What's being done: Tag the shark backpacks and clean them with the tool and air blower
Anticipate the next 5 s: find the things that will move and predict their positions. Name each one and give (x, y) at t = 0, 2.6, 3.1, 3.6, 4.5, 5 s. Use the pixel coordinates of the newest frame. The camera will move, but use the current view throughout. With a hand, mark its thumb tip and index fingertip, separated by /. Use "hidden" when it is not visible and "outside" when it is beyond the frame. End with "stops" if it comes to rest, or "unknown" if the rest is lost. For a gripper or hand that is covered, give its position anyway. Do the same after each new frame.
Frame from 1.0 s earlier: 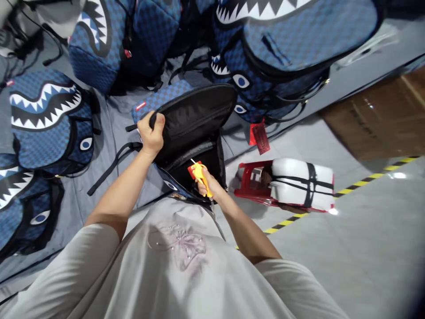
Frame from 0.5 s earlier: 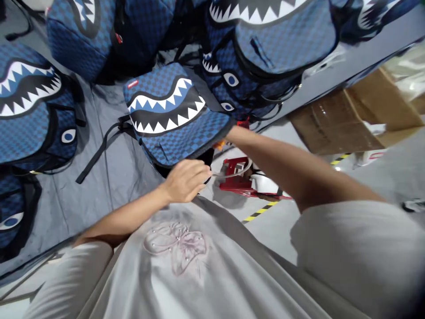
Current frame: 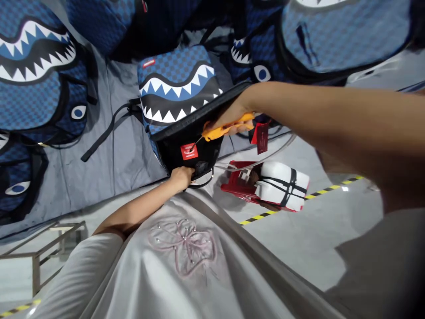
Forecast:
yellow air blow gun: hidden hidden hidden (235, 150) (214, 161) (247, 109)
blue checkered shark backpack: (185, 111) outside stops
blue checkered shark backpack: (40, 80) (8, 85) outside (68, 86) (190, 116) (189, 110)
left hand: (191, 176)/(193, 177) (73, 117)/(54, 113) (55, 107)/(58, 116) unknown

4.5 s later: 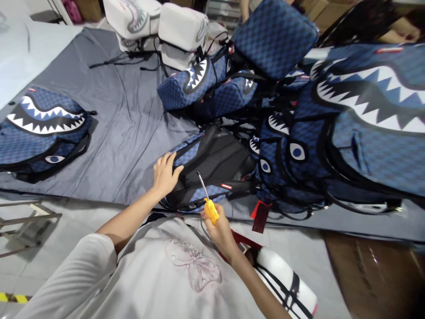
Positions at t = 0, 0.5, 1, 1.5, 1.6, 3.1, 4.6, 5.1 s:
yellow air blow gun: (211, 211) (247, 184) (259, 168) (230, 156) (224, 156) (299, 201) (209, 229) (209, 264)
left hand: (182, 167)/(177, 157) (199, 169)/(196, 155) (168, 153)/(173, 163) (163, 154)/(173, 168) (163, 154)/(173, 168) (202, 191)/(203, 188) (175, 162)/(187, 174) (176, 164)/(188, 176)
right hand: (205, 213)/(209, 205) (247, 186)/(242, 191) (249, 174)/(256, 186) (233, 155)/(235, 163) (223, 160)/(226, 166) (294, 209)/(292, 217) (206, 235)/(209, 237) (203, 264)/(204, 266)

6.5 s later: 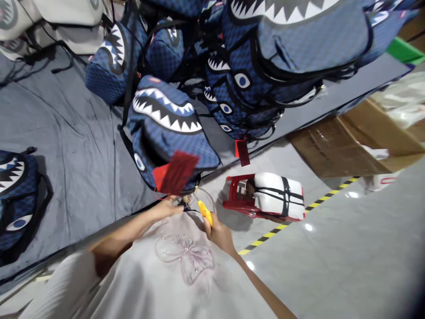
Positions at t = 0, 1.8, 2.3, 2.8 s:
yellow air blow gun: (205, 212) (200, 152) (194, 191) (189, 170)
blue checkered shark backpack: hidden (166, 151) (158, 148) (167, 142)
right hand: (204, 217)/(205, 216) (197, 150)/(205, 149) (197, 187)/(204, 190) (191, 163)/(186, 174)

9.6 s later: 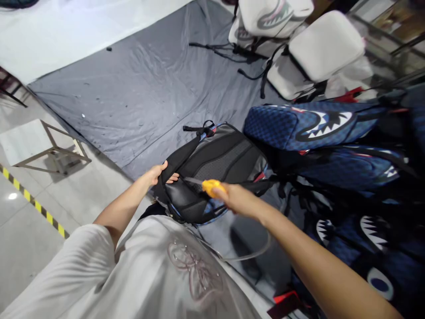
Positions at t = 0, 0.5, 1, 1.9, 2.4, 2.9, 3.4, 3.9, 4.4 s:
yellow air blow gun: (213, 188) (237, 181) (290, 203) (286, 240) (230, 258) (215, 243) (215, 242) (218, 268) (193, 257)
blue checkered shark backpack: (212, 174) (214, 172) (218, 172) (227, 181) (219, 180) (219, 176) (220, 177) (221, 175) hidden
left hand: (167, 161)/(177, 174) (185, 162)/(190, 160) (216, 205)/(220, 183) (221, 215)/(223, 199) (179, 175)/(182, 179) (177, 172)/(189, 180) (178, 169)/(191, 181) (182, 171)/(192, 181) unknown
right hand: (219, 178)/(220, 180) (235, 182)/(233, 186) (280, 205)/(283, 212) (292, 245)/(291, 243) (228, 265)/(232, 269) (212, 249)/(214, 254) (212, 247)/(213, 251) (214, 272)/(213, 274) (192, 261)/(193, 264)

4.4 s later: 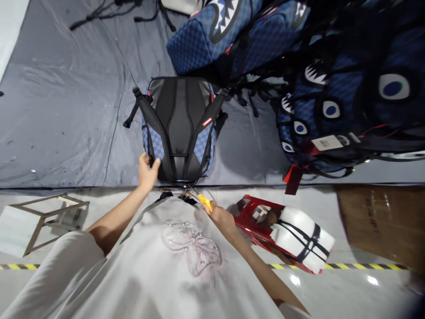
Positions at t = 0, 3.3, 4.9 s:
yellow air blow gun: (205, 203) (229, 174) (258, 190)
right hand: (205, 206)/(210, 208) (237, 164)/(226, 172) (257, 187)/(262, 195)

